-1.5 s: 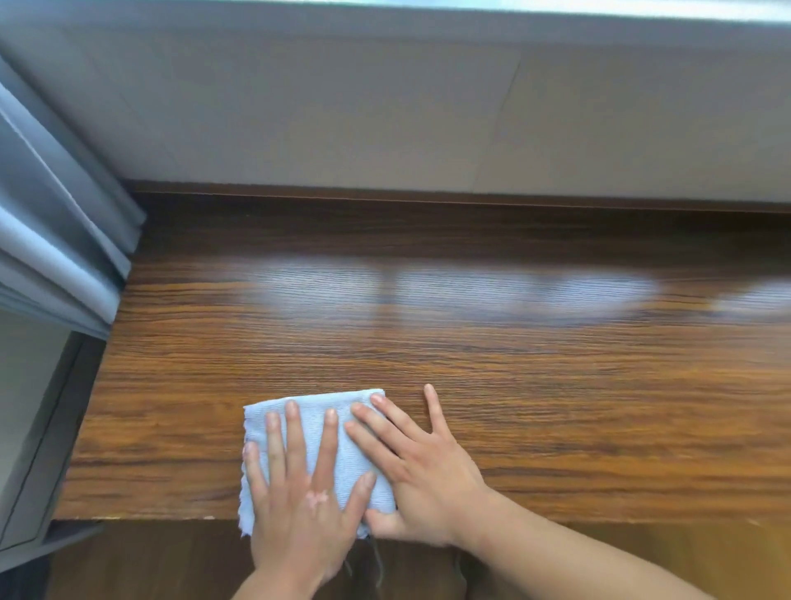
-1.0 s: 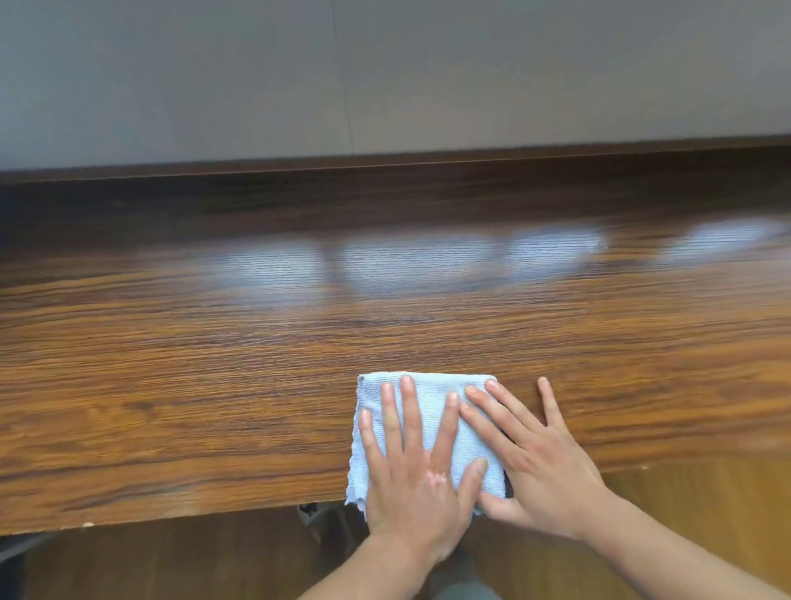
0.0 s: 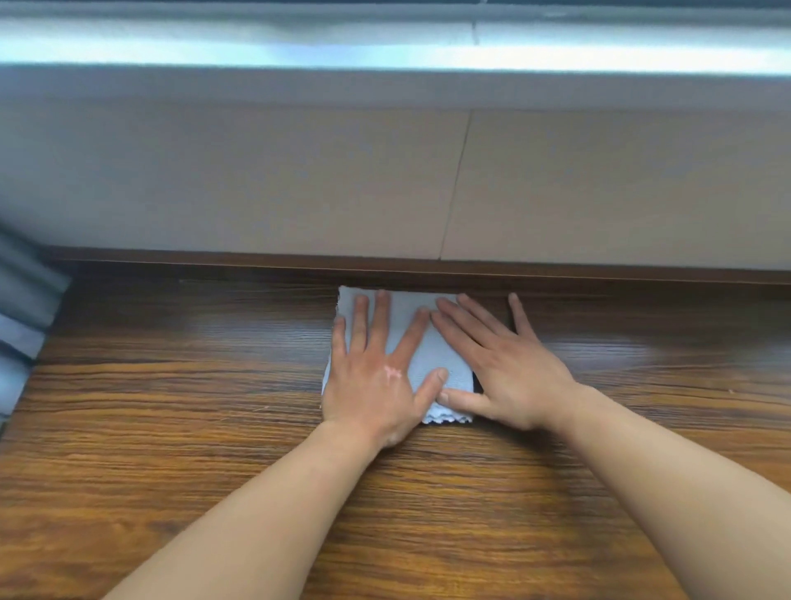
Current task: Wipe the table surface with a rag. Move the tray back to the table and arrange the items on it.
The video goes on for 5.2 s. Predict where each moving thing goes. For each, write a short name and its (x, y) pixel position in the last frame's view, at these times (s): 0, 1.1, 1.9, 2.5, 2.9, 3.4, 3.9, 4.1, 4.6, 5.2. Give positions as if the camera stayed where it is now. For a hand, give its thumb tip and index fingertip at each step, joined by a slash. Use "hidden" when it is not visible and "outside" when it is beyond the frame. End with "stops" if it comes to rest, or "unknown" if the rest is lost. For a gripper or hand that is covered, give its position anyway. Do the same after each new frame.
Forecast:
left hand: (442, 367)/(422, 304) (426, 371)/(397, 298) outside/(669, 556) outside outside outside outside outside outside outside
right hand: (437, 389)/(437, 310) (446, 399)/(453, 313) outside unknown

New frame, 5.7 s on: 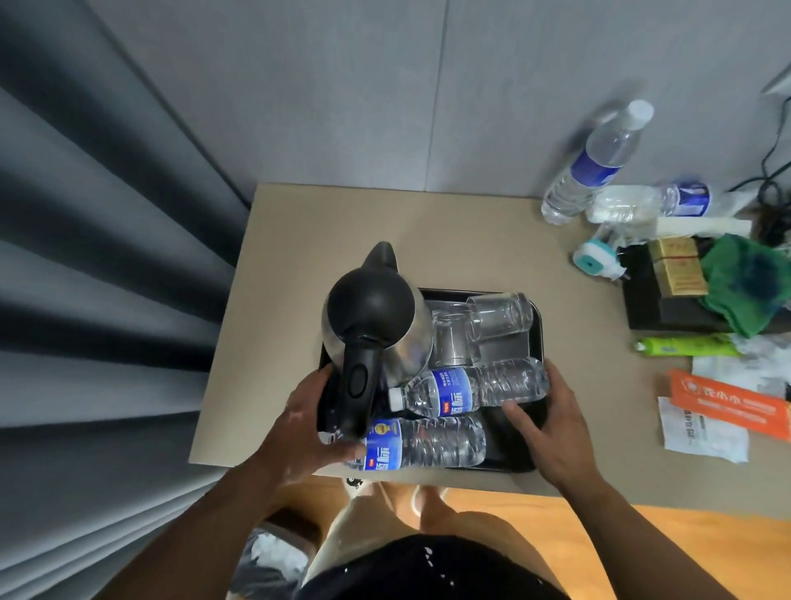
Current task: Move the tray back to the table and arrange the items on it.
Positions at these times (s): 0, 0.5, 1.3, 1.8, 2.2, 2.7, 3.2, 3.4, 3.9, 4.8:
black tray: (433, 381) (433, 381) (433, 412) (328, 522) outside outside outside outside hidden hidden
steel kettle with black lid: (376, 327) (377, 327) (352, 365) (193, 501) outside outside hidden hidden hidden hidden
water bottle with blue label: (410, 443) (414, 447) (424, 497) outside outside outside outside outside hidden hidden
water bottle with blue label: (470, 387) (471, 389) (479, 423) (368, 540) outside outside outside hidden hidden hidden
clear drinking glass: (499, 314) (500, 315) (500, 324) (385, 403) (228, 526) outside hidden hidden hidden hidden
clear drinking glass: (450, 336) (455, 337) (453, 358) (328, 462) outside outside hidden hidden hidden hidden
left hand: (368, 446)/(347, 375) (371, 457)/(349, 377) (377, 541)/(324, 429) outside/(172, 570) outside outside unknown
right hand: (507, 400)/(539, 359) (495, 406)/(543, 363) (500, 451)/(561, 374) (388, 596)/(448, 463) outside/(314, 542) outside unknown

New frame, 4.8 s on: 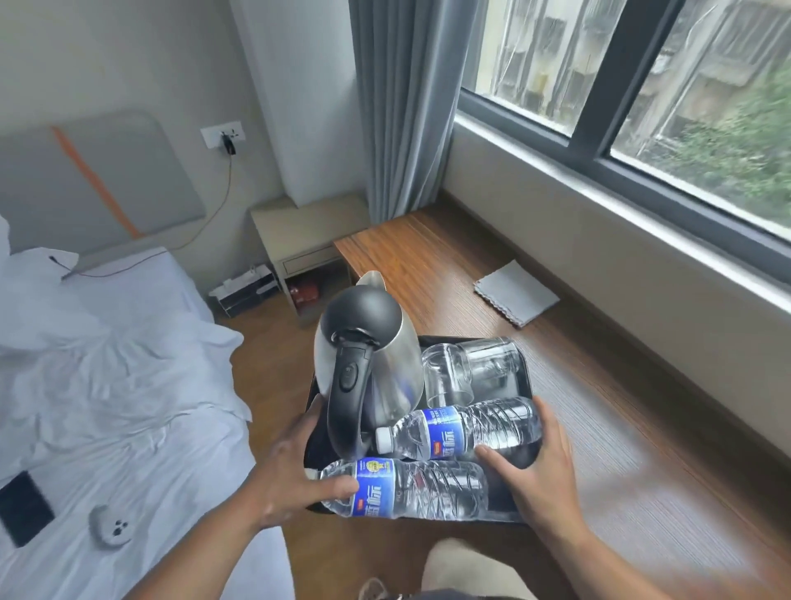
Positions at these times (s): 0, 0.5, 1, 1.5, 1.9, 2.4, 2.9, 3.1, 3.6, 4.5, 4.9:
black tray: (423, 428) (377, 319) (381, 268) (382, 250) (389, 248) (399, 256) stops
steel kettle with black lid: (367, 354) (341, 267) (356, 227) (379, 211) (389, 211) (402, 220) (407, 225) (407, 226) (405, 225) (403, 209) (403, 209)
water bottle with blue label: (402, 489) (354, 355) (356, 292) (351, 262) (354, 256) (364, 261) stops
water bottle with blue label: (460, 429) (405, 322) (403, 274) (398, 263) (399, 263) (408, 272) stops
clear drinking glass: (489, 360) (433, 275) (435, 238) (442, 240) (446, 246) (453, 258) (455, 263) stops
clear drinking glass: (446, 375) (399, 282) (404, 241) (411, 234) (417, 235) (425, 246) (429, 250) stops
left hand: (357, 481)/(339, 405) (319, 334)/(312, 292) (330, 267)/(330, 237) (332, 237)/(351, 208) (339, 230)/(364, 210) (353, 229)/(376, 221) (358, 232)/(380, 223) (359, 234)/(381, 223) (359, 230)/(382, 224) (398, 137)/(417, 98) (442, 247)/(471, 217)
right hand: (479, 454)/(529, 396) (410, 320)/(460, 297) (404, 263)/(452, 254) (390, 242)/(442, 255) (393, 243)/(440, 258) (403, 257)/(445, 274) (408, 262)/(447, 278) (409, 264)/(447, 281) (411, 264)/(448, 281) (454, 255)/(487, 245) (448, 263)/(477, 246)

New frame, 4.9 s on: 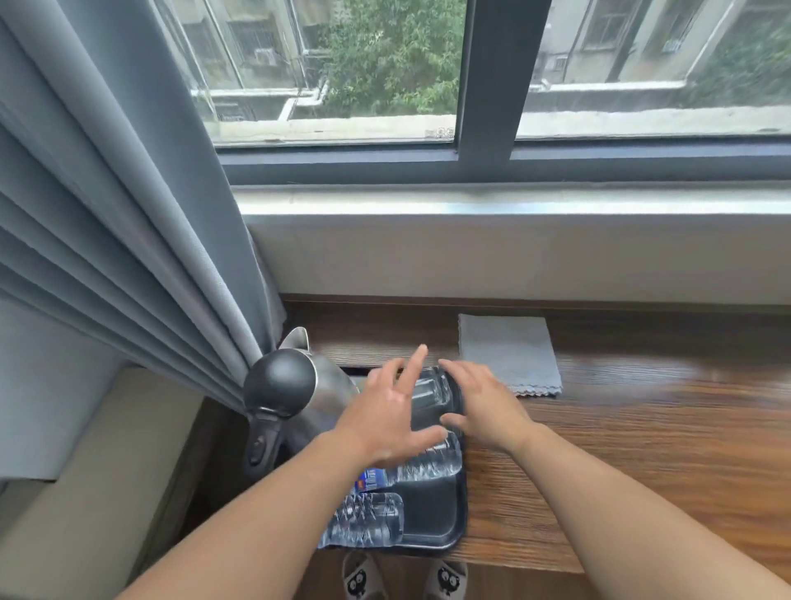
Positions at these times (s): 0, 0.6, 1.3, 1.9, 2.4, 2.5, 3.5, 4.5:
water bottle with blue label: (402, 465) (402, 465) (402, 465) (402, 465) (402, 465) (402, 465) (402, 465) (384, 461)
clear drinking glass: (381, 408) (381, 408) (381, 408) (380, 410) (383, 407) (385, 408) (391, 389) (390, 391)
left hand: (450, 431)/(425, 344) (439, 468)/(401, 397) (430, 492)/(397, 417) (424, 511)/(401, 429) (422, 507)/(399, 430) (425, 517)/(402, 443) (405, 541)/(394, 467) (282, 548)/(222, 517)
right hand: (438, 415)/(442, 356) (439, 409)/(432, 362) (429, 408)/(415, 363) (383, 402)/(380, 387) (364, 395)/(386, 378) (364, 394)/(385, 377) (400, 404)/(378, 362) (435, 483)/(412, 432)

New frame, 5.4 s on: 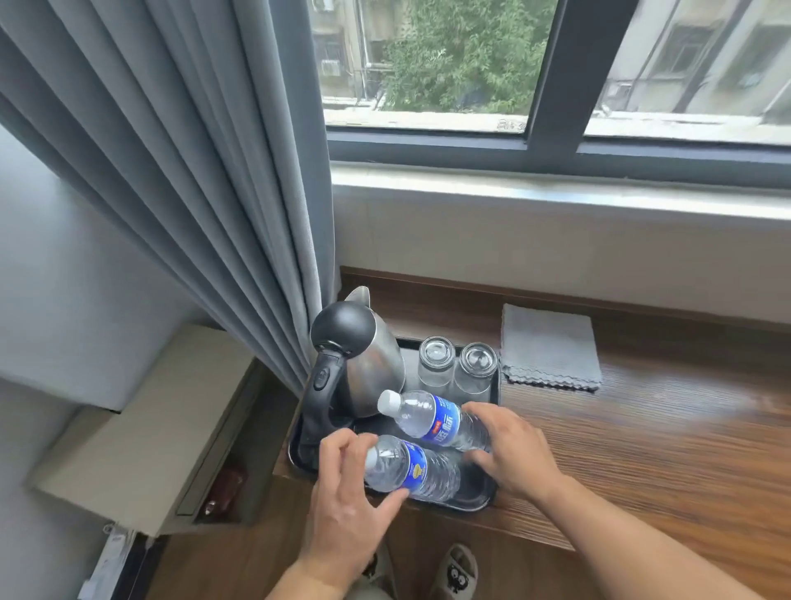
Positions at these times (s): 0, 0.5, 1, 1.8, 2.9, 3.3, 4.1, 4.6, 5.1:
water bottle with blue label: (414, 469) (440, 412) (436, 415) (442, 374) (441, 361) (442, 361) (440, 362) (438, 372) (438, 379)
water bottle with blue label: (438, 421) (482, 402) (483, 411) (488, 388) (487, 374) (491, 375) (489, 372) (489, 381) (486, 388)
left hand: (408, 504)/(380, 444) (428, 433)/(453, 381) (452, 459)/(425, 399) (446, 421)/(428, 373) (446, 410)/(427, 376) (453, 409)/(422, 385) (450, 412)/(429, 378) (436, 420)/(418, 381) (299, 489)/(296, 462)
right hand: (467, 451)/(462, 403) (464, 437)/(479, 397) (465, 444)/(484, 396) (451, 421)/(482, 398) (457, 419)/(484, 393) (461, 418)/(483, 389) (461, 418)/(487, 392) (460, 426)/(484, 392) (421, 495)/(424, 475)

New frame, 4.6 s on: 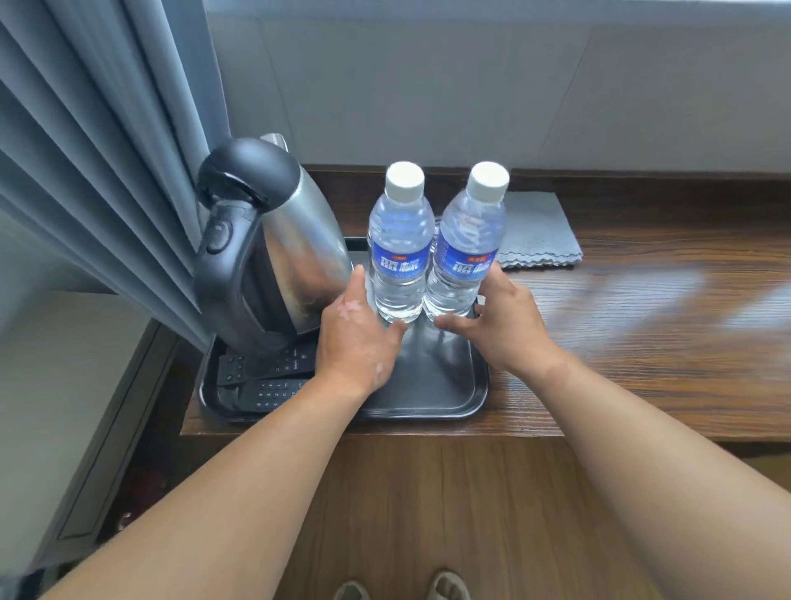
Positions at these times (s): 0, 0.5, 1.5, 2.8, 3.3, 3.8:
dark grey remote with red button: (278, 395) (278, 395) (409, 391) (404, 395) (410, 394) (411, 393)
slim black remote: (269, 362) (269, 362) (269, 362) (368, 353) (403, 354) (403, 359)
left hand: (405, 317)/(373, 273) (222, 440)/(214, 408) (347, 416)/(343, 381) (304, 406)/(309, 372) (340, 403)/(340, 354) (342, 411)/(344, 365)
right hand: (435, 322)/(460, 275) (399, 411)/(399, 386) (448, 381)/(460, 384) (422, 363)/(437, 330) (448, 381)/(468, 362) (460, 379)/(461, 348)

